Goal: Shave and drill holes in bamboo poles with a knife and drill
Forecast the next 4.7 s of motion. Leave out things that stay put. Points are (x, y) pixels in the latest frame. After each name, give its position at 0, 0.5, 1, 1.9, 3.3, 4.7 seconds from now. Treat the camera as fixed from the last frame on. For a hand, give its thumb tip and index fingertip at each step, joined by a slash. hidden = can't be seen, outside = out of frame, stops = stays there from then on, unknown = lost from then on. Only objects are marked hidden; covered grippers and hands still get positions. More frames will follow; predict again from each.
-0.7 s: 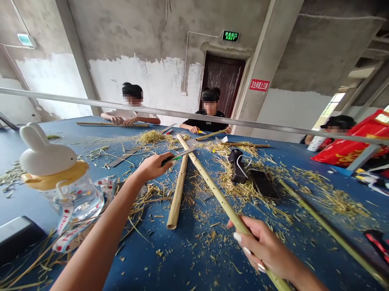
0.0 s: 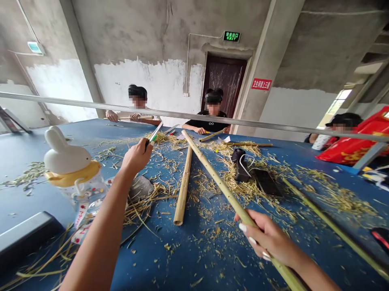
green-handled knife: (153, 137) (230, 185) (235, 189) (224, 175) (222, 177) (219, 173)
pale shaved bamboo pole with holes: (231, 199) (259, 202) (267, 210) (265, 211) (265, 216) (259, 209)
left hand: (153, 148)/(151, 148) (230, 191)/(221, 186) (233, 193)/(223, 189) (230, 188)/(219, 187) (223, 183)/(213, 183) (218, 178)/(208, 179)
right hand: (240, 229)/(234, 225) (256, 205)/(252, 205) (256, 202)/(260, 213) (255, 203)/(261, 218) (254, 209)/(259, 216) (252, 211)/(255, 216)

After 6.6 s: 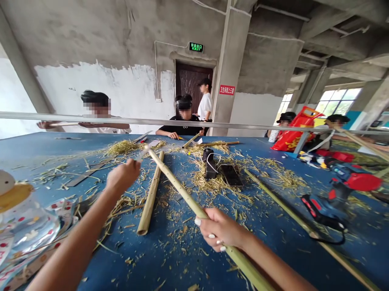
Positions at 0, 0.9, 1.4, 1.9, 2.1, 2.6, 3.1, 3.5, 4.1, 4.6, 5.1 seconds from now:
green-handled knife: (139, 160) (144, 177) (143, 175) (206, 171) (206, 163) (195, 164) (189, 192) (196, 194) (199, 194) (197, 193) (191, 177)
pale shaved bamboo pole with holes: (199, 213) (226, 232) (222, 215) (219, 202) (212, 196) (205, 171) (201, 166) (203, 163) (202, 159) (197, 158) (197, 160)
left hand: (144, 164)/(140, 169) (150, 179)/(140, 187) (147, 181)/(140, 189) (214, 177)/(206, 185) (214, 173)/(207, 177) (201, 167)/(195, 171) (194, 196)/(188, 189) (199, 200)/(195, 189) (199, 201)/(197, 190) (198, 198)/(195, 189) (192, 182)/(190, 179)
right hand: (199, 222)/(203, 224) (208, 213)/(207, 209) unknown

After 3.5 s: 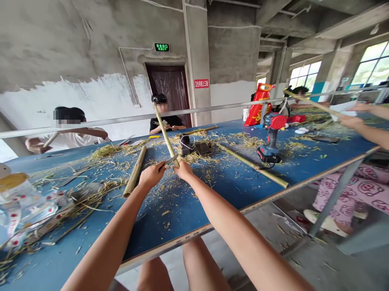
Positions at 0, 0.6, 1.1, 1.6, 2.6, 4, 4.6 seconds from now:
green-handled knife: (165, 164) (167, 163) (166, 163) (161, 154) (166, 147) stops
pale shaved bamboo pole with holes: (167, 140) (165, 136) (161, 137) (162, 139) (172, 135) stops
left hand: (166, 166)/(165, 162) (167, 167)/(167, 162) (165, 165)/(166, 162) (161, 156)/(161, 156) (167, 148)/(164, 148) (168, 147)/(164, 144) (169, 148)/(165, 147)
right hand: (173, 166)/(176, 168) (178, 164)/(183, 166) (180, 167)/(184, 165) (179, 168)/(182, 165) (182, 166)/(183, 163) (182, 167)/(183, 164) (179, 158)/(180, 163)

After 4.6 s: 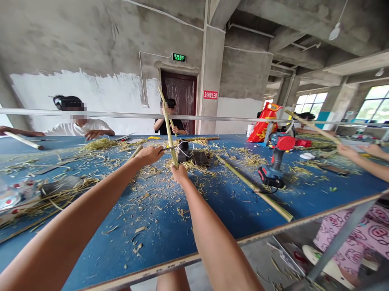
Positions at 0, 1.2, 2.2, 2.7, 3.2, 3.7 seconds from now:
green-handled knife: (164, 150) (155, 160) (154, 171) (154, 177) (138, 160) (154, 179)
left hand: (164, 152)/(161, 151) (158, 159)/(152, 162) unknown
right hand: (172, 165)/(173, 171) (170, 168)/(171, 171) (160, 181)/(166, 183) (161, 184)/(169, 183) stops

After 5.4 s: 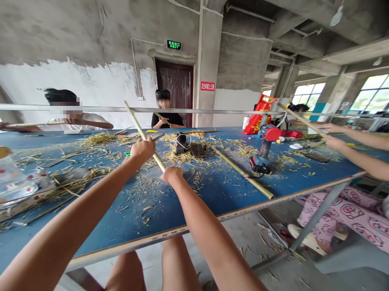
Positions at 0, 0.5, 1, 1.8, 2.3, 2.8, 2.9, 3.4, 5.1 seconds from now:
green-handled knife: (152, 141) (144, 146) (130, 142) (104, 165) (101, 147) (116, 148) (117, 148) (131, 156) (149, 156)
pale shaved bamboo pole with holes: hidden (149, 138) (132, 138) (107, 164) stops
thin green bamboo pole: (239, 171) (239, 171) (239, 171) (239, 171) (239, 171) (237, 167) (235, 165) (169, 137) hidden
left hand: (156, 143)/(149, 142) (153, 148)/(146, 156) (136, 150)/(130, 153) (106, 168)/(98, 173) (105, 156)/(92, 153) (119, 157)/(113, 151) (120, 156)/(113, 151) (132, 158)/(126, 152) (151, 156)/(143, 162)

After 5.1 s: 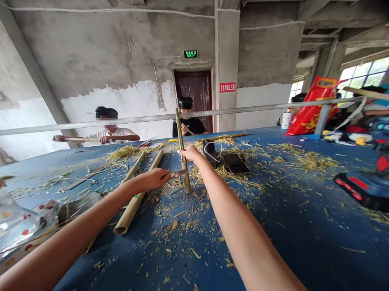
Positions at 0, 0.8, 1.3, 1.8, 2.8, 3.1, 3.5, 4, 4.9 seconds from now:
green-handled knife: (171, 175) (176, 192) (176, 171) (180, 184) (178, 187) (177, 174) (175, 175) (177, 178) (162, 164)
left hand: (174, 176)/(164, 184) (177, 190)/(166, 198) (176, 173)/(167, 181) (180, 183)/(171, 191) (181, 184)/(170, 193) (178, 178)/(169, 187) (178, 178)/(170, 187) (179, 181)/(170, 190) (169, 165)/(170, 164)

